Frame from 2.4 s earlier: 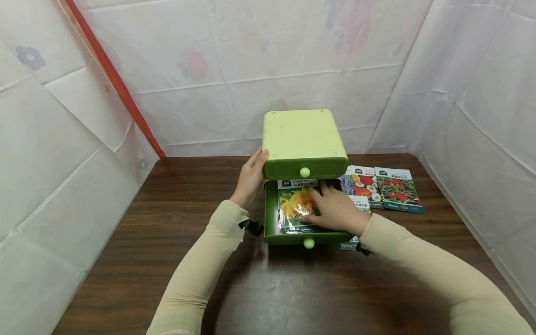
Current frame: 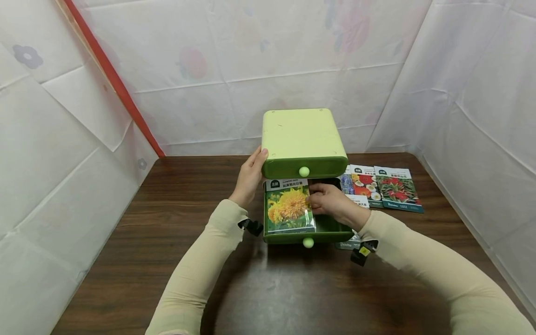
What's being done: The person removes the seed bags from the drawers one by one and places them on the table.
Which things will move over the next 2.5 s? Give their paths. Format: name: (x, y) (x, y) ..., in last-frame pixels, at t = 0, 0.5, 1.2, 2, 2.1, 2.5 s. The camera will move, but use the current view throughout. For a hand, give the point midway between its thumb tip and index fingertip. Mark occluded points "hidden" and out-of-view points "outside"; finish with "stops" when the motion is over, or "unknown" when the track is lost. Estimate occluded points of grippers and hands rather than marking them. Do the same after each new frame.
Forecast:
yellow sunflower seed packet: (290, 207) (290, 209) (296, 201) (312, 220) (312, 218) (323, 212)
right hand: (301, 193) (297, 204) (304, 197) (319, 209) (321, 208) (331, 201)

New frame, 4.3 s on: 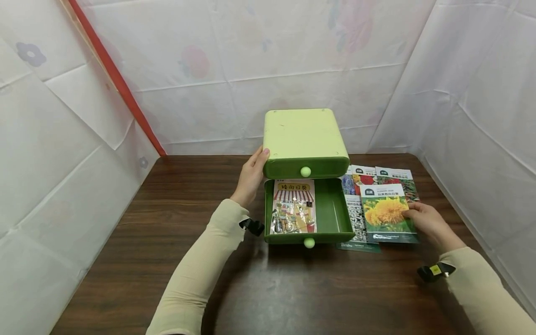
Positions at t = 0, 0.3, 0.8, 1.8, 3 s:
yellow sunflower seed packet: (388, 213) (387, 219) (385, 223) (385, 224) (381, 228)
right hand: (398, 208) (396, 218) (393, 224) (396, 222) (348, 183)

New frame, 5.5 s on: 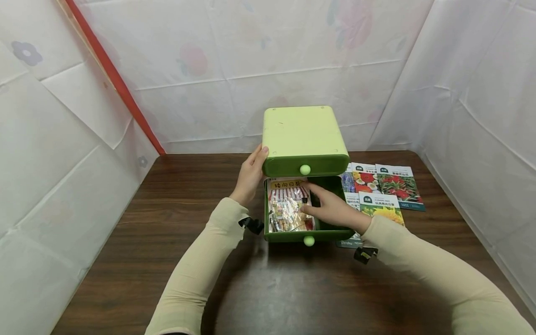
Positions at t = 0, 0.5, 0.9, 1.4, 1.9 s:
pink seed packet with striped awning picture: (290, 206) (291, 205) (291, 206) (293, 205) (301, 199)
right hand: (294, 194) (301, 188) (302, 193) (302, 193) (312, 188)

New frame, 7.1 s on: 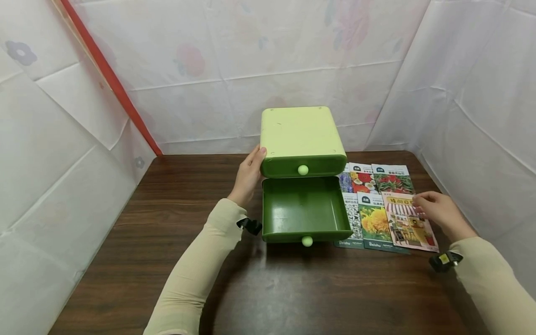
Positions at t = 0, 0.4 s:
right hand: (409, 198) (387, 184)

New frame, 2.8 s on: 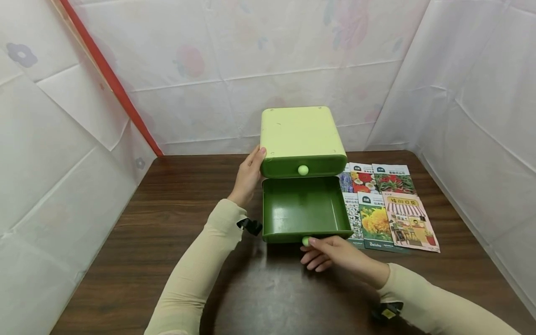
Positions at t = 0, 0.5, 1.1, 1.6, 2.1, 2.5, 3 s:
green drawer with round knob: (306, 213) (305, 214) (306, 207) (304, 199) (302, 193) (301, 189) (301, 186)
right hand: (299, 247) (296, 244) (297, 229) (293, 212) (292, 199) (291, 194) (290, 191)

